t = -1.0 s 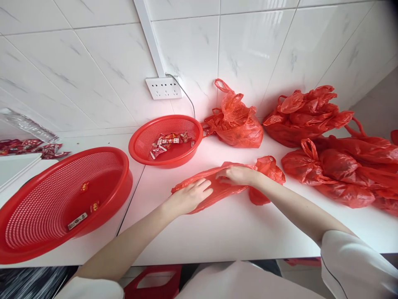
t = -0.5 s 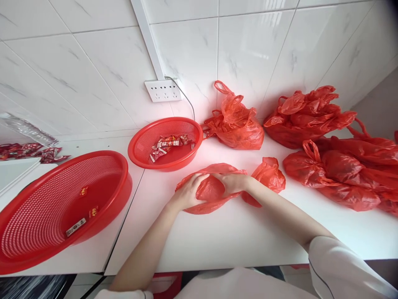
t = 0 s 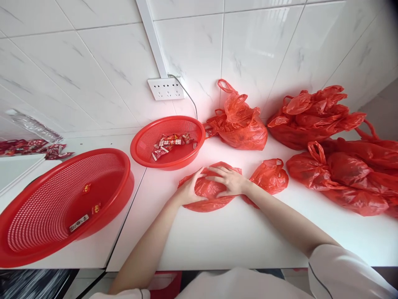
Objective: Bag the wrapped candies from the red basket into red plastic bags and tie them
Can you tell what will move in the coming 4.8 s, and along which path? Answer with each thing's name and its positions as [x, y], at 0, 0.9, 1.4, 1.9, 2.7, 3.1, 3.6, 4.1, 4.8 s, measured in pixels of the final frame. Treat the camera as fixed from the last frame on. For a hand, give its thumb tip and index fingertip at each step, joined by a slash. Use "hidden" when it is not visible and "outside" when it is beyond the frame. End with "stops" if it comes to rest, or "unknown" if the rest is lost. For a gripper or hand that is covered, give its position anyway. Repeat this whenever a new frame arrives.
small red mesh basket: [168, 142] [166, 138] [195, 129] [182, 128] [205, 129] [182, 123] [177, 121] [207, 125] [190, 121]
pile of wrapped candies: [172, 145] [167, 134] [207, 156] [204, 153] [215, 155] [202, 148] [201, 146] [215, 153] [204, 151]
left hand: [208, 200]/[204, 169] [181, 171]/[180, 170] [198, 177]/[201, 170] [191, 174]/[192, 170] [203, 180]/[205, 173] [191, 175]/[194, 170] [191, 175]/[191, 166] [204, 182]/[206, 177] [195, 177]/[198, 169]
right hand: [216, 197]/[206, 178] [218, 148]/[217, 143] [212, 165]/[211, 152] [224, 155]/[223, 157] [210, 166]/[208, 168] [219, 167]/[220, 174] [227, 157]/[228, 160] [205, 179]/[200, 162] [212, 175]/[206, 173]

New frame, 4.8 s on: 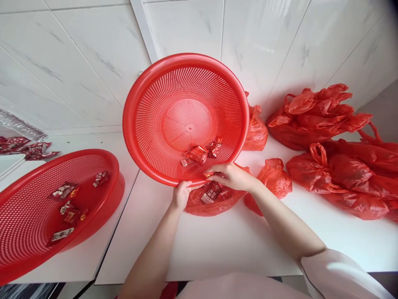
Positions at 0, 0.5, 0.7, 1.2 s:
small red mesh basket: [186, 120] [190, 120] [208, 126] [194, 124]
pile of wrapped candies: [201, 154] [204, 155] [211, 160] [204, 162]
left hand: [192, 181]/[195, 172] [195, 182]/[198, 172] [203, 186]/[206, 178] [198, 183]/[201, 175]
right hand: [210, 179]/[204, 177] [210, 171]/[205, 161] [206, 176]/[207, 154] [208, 171]/[204, 160]

